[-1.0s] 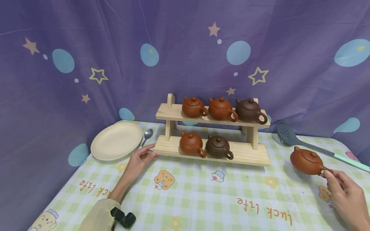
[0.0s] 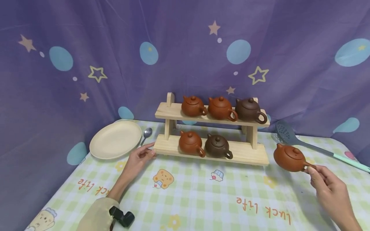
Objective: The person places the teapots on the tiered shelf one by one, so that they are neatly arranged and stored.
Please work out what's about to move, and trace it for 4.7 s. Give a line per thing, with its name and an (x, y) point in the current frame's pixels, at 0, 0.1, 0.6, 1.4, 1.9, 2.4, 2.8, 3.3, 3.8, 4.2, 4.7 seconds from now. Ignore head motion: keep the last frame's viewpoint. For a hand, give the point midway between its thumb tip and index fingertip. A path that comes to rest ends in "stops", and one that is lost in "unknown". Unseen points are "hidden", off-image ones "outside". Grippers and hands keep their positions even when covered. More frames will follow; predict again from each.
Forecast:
squat reddish-brown clay teapot: (290, 158) (287, 158) (275, 156) (262, 153) (255, 152) (250, 151) (248, 152) stops
right hand: (302, 169) (299, 168) (287, 165) (272, 161) (264, 160) (259, 159) (257, 159) (255, 159) stops

